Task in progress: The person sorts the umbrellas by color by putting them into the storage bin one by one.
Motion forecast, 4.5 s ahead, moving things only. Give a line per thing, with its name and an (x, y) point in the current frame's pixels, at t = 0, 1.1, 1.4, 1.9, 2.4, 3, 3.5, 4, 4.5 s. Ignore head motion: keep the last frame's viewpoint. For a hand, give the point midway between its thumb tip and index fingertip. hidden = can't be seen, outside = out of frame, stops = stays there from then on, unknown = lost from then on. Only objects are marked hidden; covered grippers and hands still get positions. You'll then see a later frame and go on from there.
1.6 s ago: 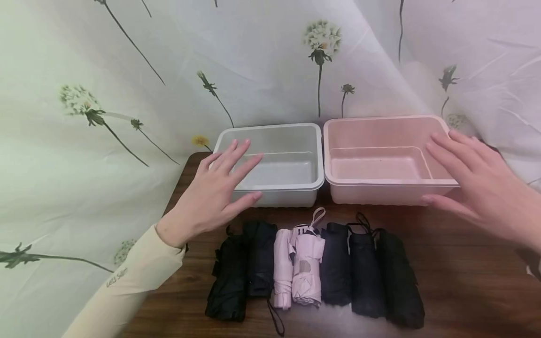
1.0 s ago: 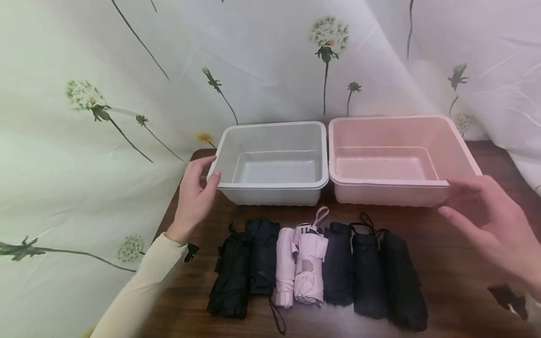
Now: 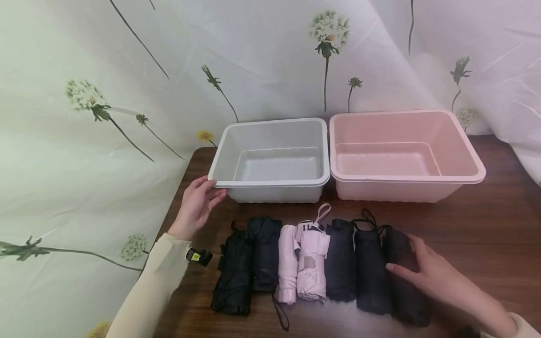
black folded umbrella: (406, 276) (407, 273) (408, 272) (411, 264) (414, 253) (416, 240) (410, 222) (398, 194) (369, 169)
right hand: (386, 247) (390, 256) (395, 253) (401, 246) (400, 235) (406, 222) (407, 206) (394, 183) (364, 163)

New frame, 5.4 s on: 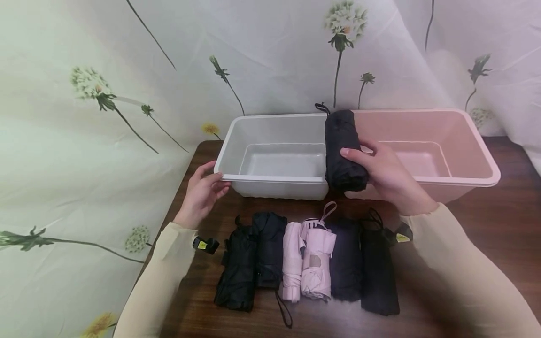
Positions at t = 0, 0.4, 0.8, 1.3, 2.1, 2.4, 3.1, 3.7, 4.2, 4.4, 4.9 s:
black folded umbrella: (345, 150) (336, 146) (332, 143) (316, 161) stops
right hand: (335, 144) (327, 138) (325, 136) (327, 144) (337, 155) (352, 163) (370, 227) (358, 251) (360, 254) (366, 251) (370, 251)

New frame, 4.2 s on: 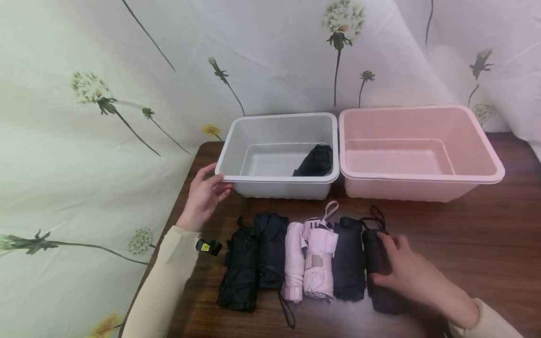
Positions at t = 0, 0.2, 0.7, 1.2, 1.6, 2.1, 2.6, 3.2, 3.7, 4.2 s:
black folded umbrella: (383, 270) (386, 269) (387, 267) (386, 266) (387, 266) (388, 266) (390, 260) (385, 245) (372, 218) (358, 188)
right hand: (363, 253) (368, 251) (373, 251) (372, 249) (370, 248) (374, 248) (373, 239) (368, 223) (359, 198) (346, 171)

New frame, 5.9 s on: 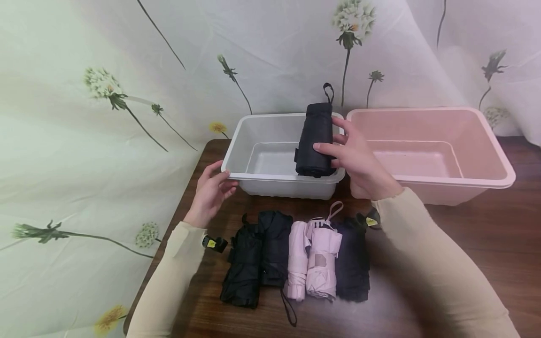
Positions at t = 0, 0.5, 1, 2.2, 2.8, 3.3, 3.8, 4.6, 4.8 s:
black folded umbrella: (315, 140) (308, 139) (284, 167) stops
dark navy folded umbrella: (353, 261) (353, 261) (353, 261) (353, 261) (353, 261) (352, 260) (357, 258) (362, 253) (362, 252)
right hand: (311, 131) (305, 131) (317, 129) (344, 178) (342, 233) (337, 240) (339, 241) (345, 244) (345, 244)

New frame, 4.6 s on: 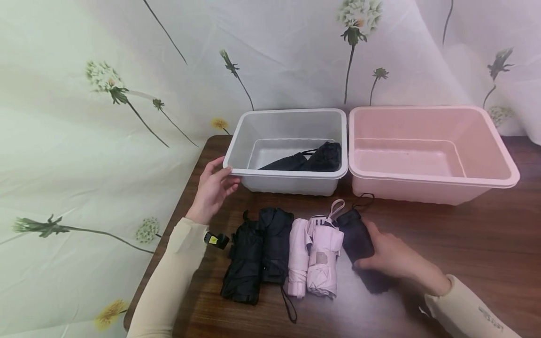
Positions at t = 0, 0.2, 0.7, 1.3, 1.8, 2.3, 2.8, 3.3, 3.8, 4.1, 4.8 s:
dark navy folded umbrella: (363, 251) (364, 250) (365, 251) (369, 245) (373, 227) (365, 195) (341, 166) (322, 154) (312, 146) (311, 143) (311, 140)
right hand: (346, 242) (347, 242) (348, 242) (354, 237) (357, 219) (349, 191) (324, 164) (309, 151) (303, 142) (303, 139) (303, 136)

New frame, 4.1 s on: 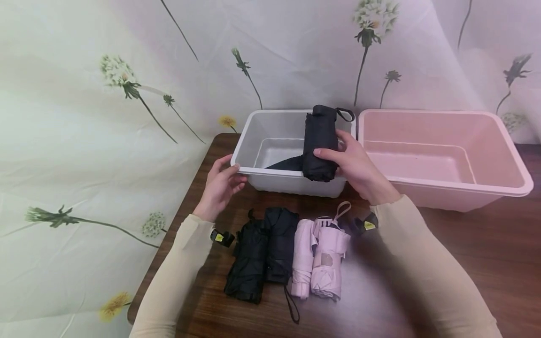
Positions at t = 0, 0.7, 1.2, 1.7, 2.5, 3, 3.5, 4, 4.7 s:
dark navy folded umbrella: (320, 144) (320, 140) (318, 139) (317, 138) (268, 155) stops
right hand: (312, 140) (312, 136) (313, 134) (313, 133) (314, 134) (338, 134) (355, 153) (355, 184) (323, 229)

